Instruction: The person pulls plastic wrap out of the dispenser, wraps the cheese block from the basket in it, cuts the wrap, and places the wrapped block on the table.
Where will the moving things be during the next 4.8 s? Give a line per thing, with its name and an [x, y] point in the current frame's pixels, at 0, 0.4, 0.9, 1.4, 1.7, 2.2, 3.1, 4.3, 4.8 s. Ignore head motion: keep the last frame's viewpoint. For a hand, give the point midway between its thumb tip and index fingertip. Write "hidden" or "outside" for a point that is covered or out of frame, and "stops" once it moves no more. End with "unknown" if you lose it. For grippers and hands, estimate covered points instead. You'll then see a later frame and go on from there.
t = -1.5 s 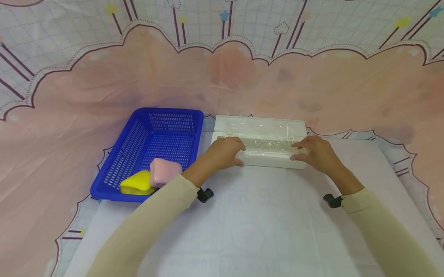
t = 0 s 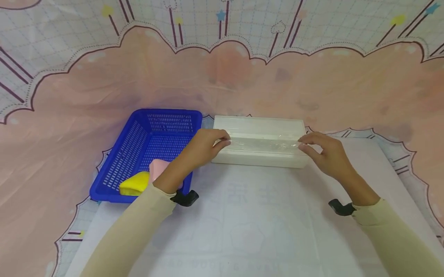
clear plastic wrap sheet: [264, 143] [266, 150] [267, 155] [269, 156] [270, 160] [268, 166] [268, 179] [264, 205] [259, 203]
left hand: [226, 143] [229, 152] [237, 166] [234, 149] [231, 147] [221, 152] [218, 192] [214, 229] [215, 241]
right hand: [294, 146] [299, 149] [302, 153] [311, 153] [314, 156] [322, 165] [334, 185] [314, 229] [300, 239]

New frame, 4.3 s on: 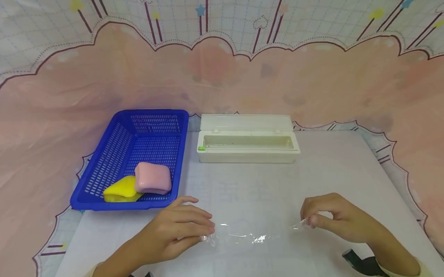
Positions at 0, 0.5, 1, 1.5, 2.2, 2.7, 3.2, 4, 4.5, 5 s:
pink cheese block: [153, 178] [153, 178] [153, 178] [153, 178] [153, 178] [153, 178] [153, 178] [153, 178] [154, 179] [152, 167]
left hand: [204, 233] [206, 243] [207, 246] [204, 251] [210, 223] [211, 224] [203, 226] [147, 160] [149, 168] [146, 154]
right hand: [303, 224] [291, 234] [284, 240] [286, 231] [283, 218] [277, 223] stops

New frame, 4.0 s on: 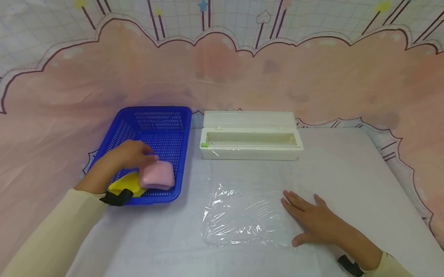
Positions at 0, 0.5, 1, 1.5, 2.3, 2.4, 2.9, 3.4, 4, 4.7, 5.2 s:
pink cheese block: [157, 175] [157, 174] [155, 162] [196, 167] [252, 202] stops
clear plastic wrap sheet: [250, 202] [250, 202] [250, 202] [250, 202] [250, 202] [250, 202] [250, 202] [250, 202] [250, 202] [252, 200] [252, 191]
left hand: [151, 156] [152, 164] [149, 150] [186, 154] [246, 189] [246, 189] [246, 190] [248, 198] [217, 231] [210, 239] [209, 206]
right hand: [282, 221] [281, 221] [281, 221] [281, 221] [281, 221] [281, 221] [281, 221] [282, 219] [286, 231] [285, 241] [286, 214]

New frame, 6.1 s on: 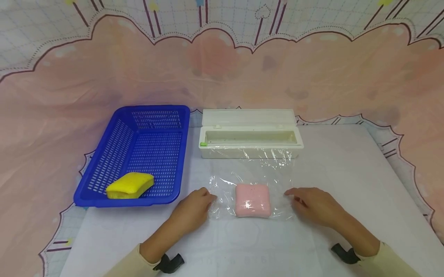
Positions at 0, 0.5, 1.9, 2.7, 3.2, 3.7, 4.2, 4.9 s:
pink cheese block: [253, 201] [253, 201] [251, 171] [250, 166] stops
clear plastic wrap sheet: [252, 189] [252, 188] [251, 168] [250, 165] [250, 165] stops
left hand: [210, 202] [241, 211] [238, 163] [235, 158] [232, 159] [206, 152] [202, 148] [202, 151]
right hand: [283, 200] [259, 216] [254, 162] [252, 159] [252, 157] [246, 148] [208, 141] [203, 144]

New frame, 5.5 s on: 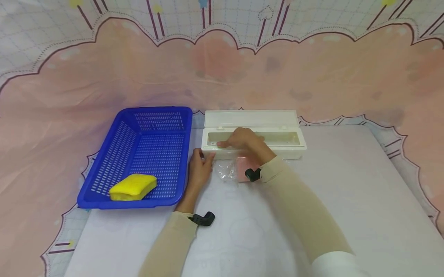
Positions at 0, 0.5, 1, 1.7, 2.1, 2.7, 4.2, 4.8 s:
pink cheese block: [248, 168] [248, 168] [248, 168] [248, 168] [248, 168] [248, 168] [254, 168] [254, 195]
clear plastic wrap sheet: [247, 168] [247, 168] [247, 168] [247, 168] [247, 168] [247, 168] [254, 168] [254, 194]
green slide cutter: [219, 145] [233, 145] [251, 145] [272, 145] [284, 144] [301, 144] stops
left hand: [205, 152] [205, 152] [205, 152] [205, 152] [205, 152] [205, 152] [239, 159] [238, 177]
right hand: [220, 143] [232, 144] [250, 143] [274, 141] [288, 139] [302, 140] [255, 159] [256, 181]

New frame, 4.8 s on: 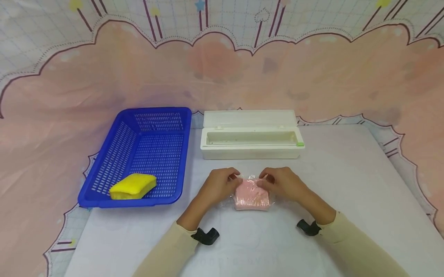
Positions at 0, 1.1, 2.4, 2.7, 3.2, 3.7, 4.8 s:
pink cheese block: [252, 195] [252, 197] [245, 187] [246, 187] [246, 186] [246, 186] [243, 190]
clear plastic wrap sheet: [252, 193] [252, 197] [245, 192] [246, 192] [246, 189] [246, 187] [243, 185]
left hand: [236, 177] [242, 183] [229, 190] [227, 195] [230, 205] [236, 206] [234, 192]
right hand: [254, 181] [247, 181] [249, 189] [251, 190] [249, 213] [247, 208] [243, 199]

